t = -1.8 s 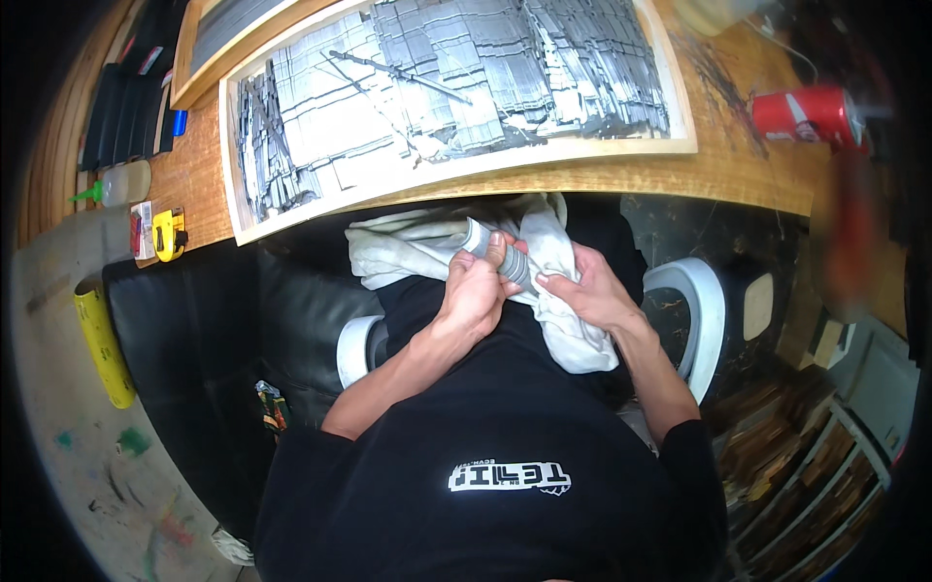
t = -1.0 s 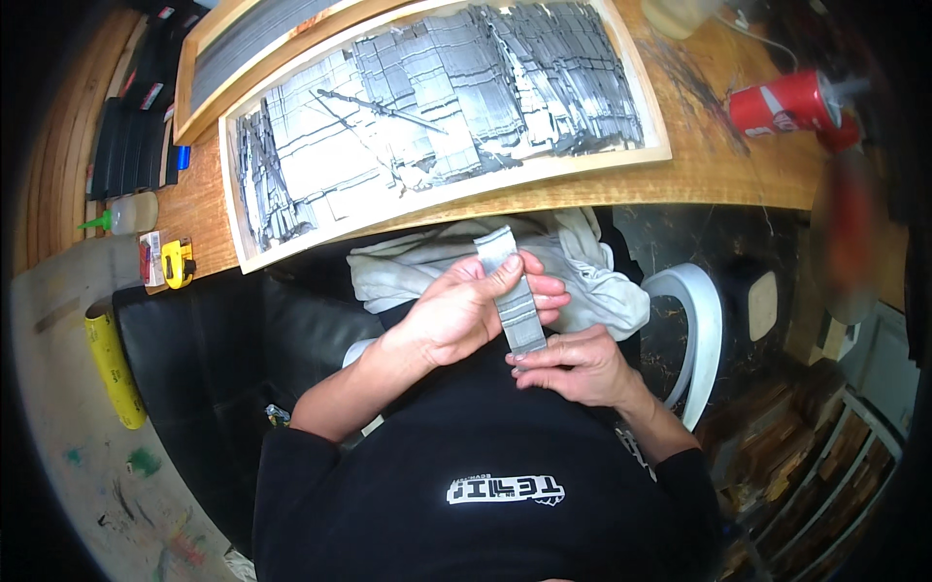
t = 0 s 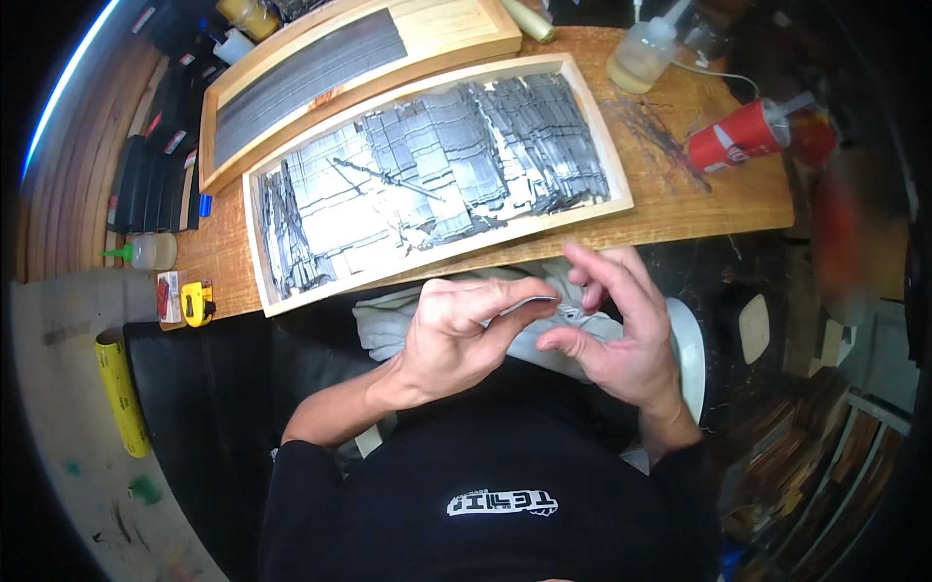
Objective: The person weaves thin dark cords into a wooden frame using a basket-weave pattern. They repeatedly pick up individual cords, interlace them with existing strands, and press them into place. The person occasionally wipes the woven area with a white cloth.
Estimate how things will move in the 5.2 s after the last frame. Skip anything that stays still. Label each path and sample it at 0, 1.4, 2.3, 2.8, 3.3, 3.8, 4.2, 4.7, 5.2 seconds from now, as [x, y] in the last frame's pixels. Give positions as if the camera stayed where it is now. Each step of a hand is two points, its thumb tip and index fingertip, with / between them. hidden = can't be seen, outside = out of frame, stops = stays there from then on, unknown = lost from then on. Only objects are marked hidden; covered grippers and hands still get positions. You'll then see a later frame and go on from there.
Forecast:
bundle of thin gray strips: [521, 303] [475, 331] [500, 278] [491, 293] [497, 338] [464, 335] [460, 336] [459, 337] [458, 329]
left hand: [537, 310]/[551, 287] [493, 336]/[499, 316] [512, 275]/[531, 251] [502, 297]/[530, 266] [504, 313]/[515, 314] [478, 340]/[485, 325] [470, 343]/[478, 325] [473, 344]/[478, 326] [476, 338]/[479, 321]
right hand: [535, 348]/[548, 290] [479, 334]/[471, 317] [497, 283]/[485, 253] [492, 307]/[480, 274] [497, 291]/[485, 298] [473, 332]/[469, 319] [464, 339]/[463, 317] [468, 335]/[473, 324] [473, 329]/[477, 317]

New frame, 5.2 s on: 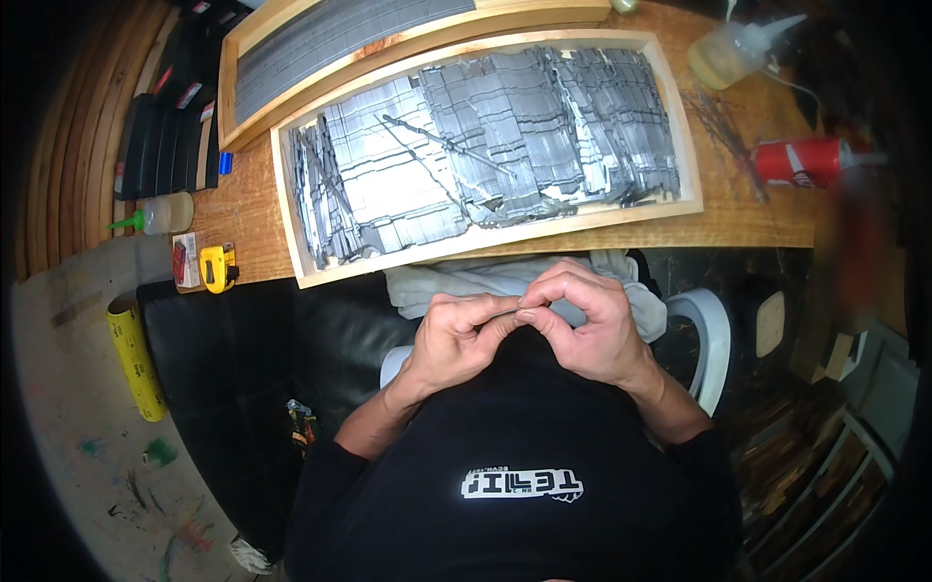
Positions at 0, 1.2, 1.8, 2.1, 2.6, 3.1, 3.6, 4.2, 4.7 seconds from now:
bundle of thin gray strips: [510, 311] [573, 275] [548, 308] [523, 319] [514, 327] [524, 319] [506, 324] stops
left hand: [525, 320]/[529, 302] [586, 269]/[606, 246] [557, 314]/[572, 290] [533, 325]/[541, 305] [528, 327]/[540, 308] [532, 321]/[539, 314] [528, 324]/[540, 313] [521, 322]/[530, 314] [522, 326]/[526, 316]
right hand: [526, 314]/[533, 303] [590, 276]/[596, 247] [549, 317]/[549, 297] [525, 326]/[521, 312] [513, 332]/[511, 317] [507, 330]/[509, 312] [506, 329]/[510, 307] [512, 327]/[510, 308] [514, 329]/[512, 309]

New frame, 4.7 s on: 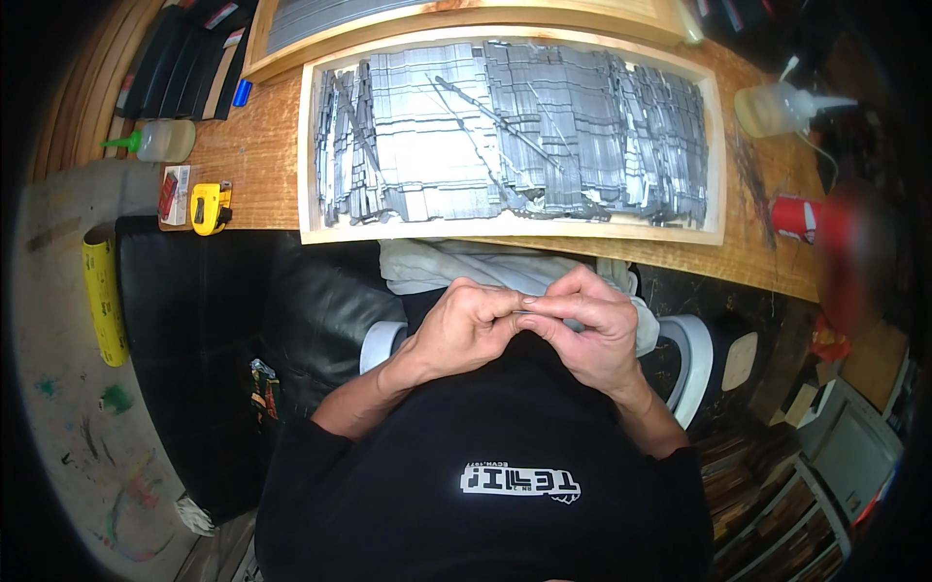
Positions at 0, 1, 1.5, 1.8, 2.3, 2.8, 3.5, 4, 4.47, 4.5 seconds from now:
bundle of thin gray strips: [518, 311] [519, 309] [521, 307] [532, 299] [622, 304] [572, 303] [518, 312] stops
single thin dark strip: hidden hidden [558, 302] [767, 233] [779, 273] [779, 273] [779, 273] [779, 273] hidden hidden
left hand: [527, 321]/[533, 312] [541, 318]/[552, 302] [546, 313]/[557, 295] [558, 306]/[575, 285] [627, 288]/[664, 266] [567, 309]/[584, 293] [536, 312]/[546, 303] [540, 318]/[545, 305] [531, 315]/[539, 302] [531, 316]/[539, 302]
right hand: [523, 322]/[527, 303] [533, 315]/[539, 301] [566, 304]/[572, 296] [788, 245]/[793, 234] [637, 304]/[650, 288] [571, 315]/[574, 289] [530, 309]/[532, 293] [534, 318]/[536, 299] stops

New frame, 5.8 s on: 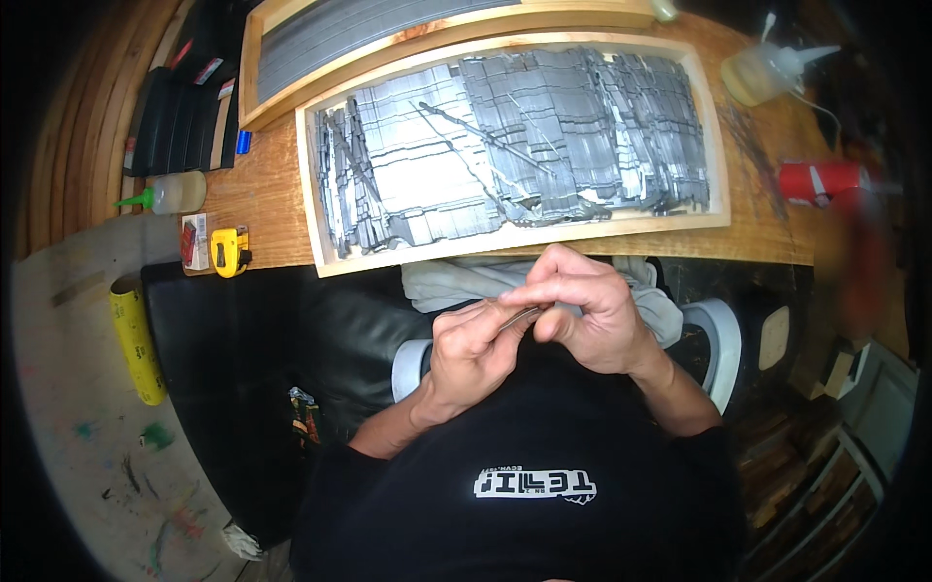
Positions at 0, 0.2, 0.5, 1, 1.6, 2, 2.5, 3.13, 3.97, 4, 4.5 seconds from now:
bundle of thin gray strips: [520, 316] [506, 325] [501, 326] [501, 325] [502, 324] [503, 322] [505, 320] [504, 317] [514, 324] stops
right hand: [516, 334]/[508, 307] [507, 333]/[494, 310] [501, 334]/[491, 316] [510, 329]/[506, 313] [511, 328]/[518, 316] [514, 323]/[520, 313] [516, 321]/[523, 312] [524, 313]/[525, 303] [534, 326]/[529, 309] [531, 327]/[529, 311] [531, 328]/[533, 318]

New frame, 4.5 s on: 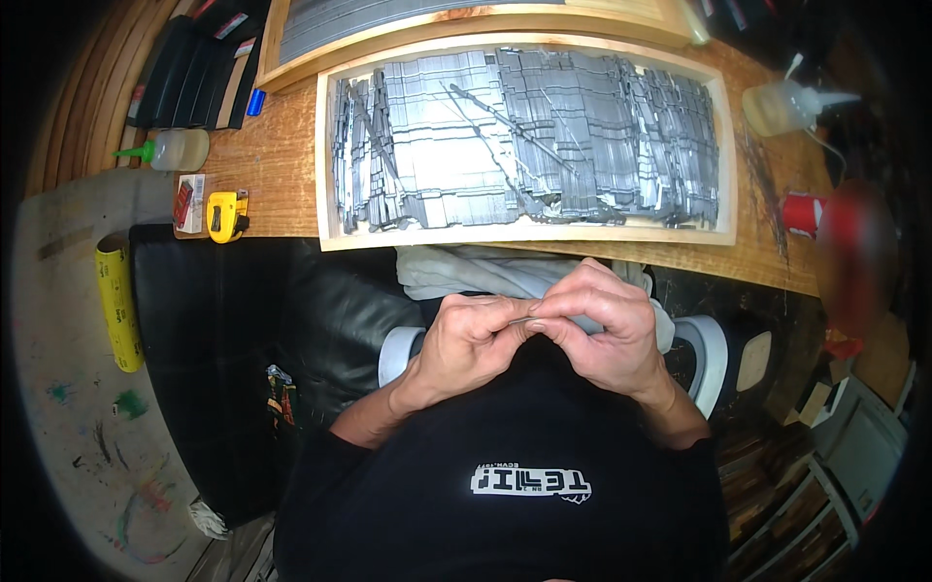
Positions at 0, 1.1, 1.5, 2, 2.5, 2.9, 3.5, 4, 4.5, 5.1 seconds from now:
bundle of thin gray strips: [520, 320] [518, 315] [515, 311] [551, 301] [561, 300] [561, 306] [629, 315] [620, 300] [605, 314] [608, 337]
left hand: [536, 326]/[543, 306] [542, 322]/[544, 303] [542, 317]/[546, 298] [577, 311]/[586, 297] [573, 289]/[578, 279] [563, 273]/[579, 275] [636, 346]/[644, 274] [627, 296]/[631, 287] [623, 293]/[626, 290] [624, 335]/[625, 333]
right hand: [536, 323]/[541, 312] [538, 314]/[542, 305] [585, 292]/[586, 290] [684, 277]/[684, 273] [587, 350]/[604, 308] [581, 377]/[573, 362] [606, 356]/[600, 353] [595, 352]/[589, 347] [579, 375]/[579, 361] [622, 306]/[617, 298]

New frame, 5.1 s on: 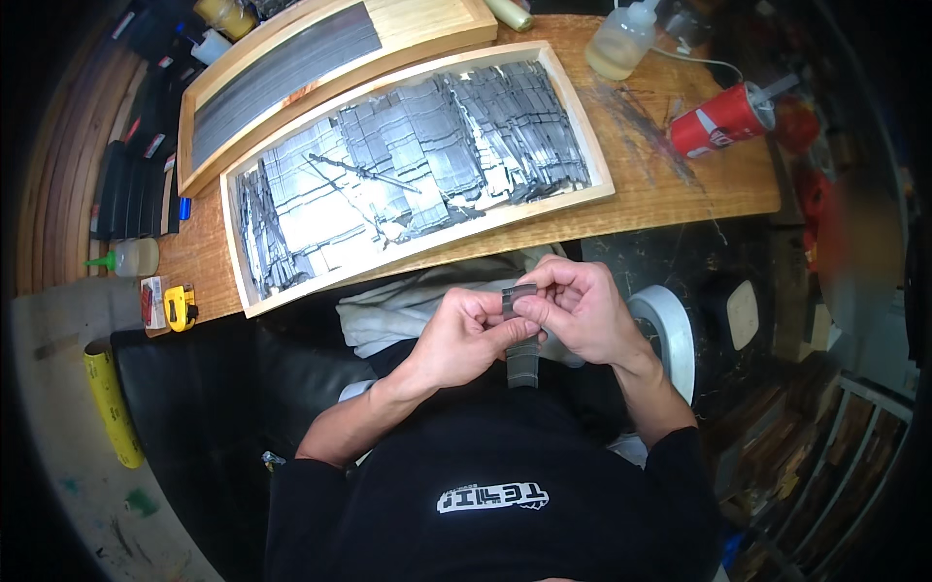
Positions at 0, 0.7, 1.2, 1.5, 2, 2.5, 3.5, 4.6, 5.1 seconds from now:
bundle of thin gray strips: [521, 335] [507, 261] [523, 279] [496, 337] [485, 325] [484, 348] [482, 357] [487, 360] [490, 365]
left hand: [538, 327]/[543, 325] [513, 262]/[533, 239] [540, 281]/[544, 272] [508, 317]/[518, 316] [491, 299]/[503, 301] [495, 330]/[506, 329] [493, 339]/[504, 332] [496, 338]/[509, 334] [499, 346]/[512, 343]
right hand: [521, 299]/[515, 293] [508, 276]/[503, 249] [508, 266]/[501, 238] [496, 301]/[483, 298] [481, 279]/[473, 281] [470, 304]/[460, 301] [466, 315]/[460, 307] [479, 314]/[472, 307] [483, 317]/[476, 320]

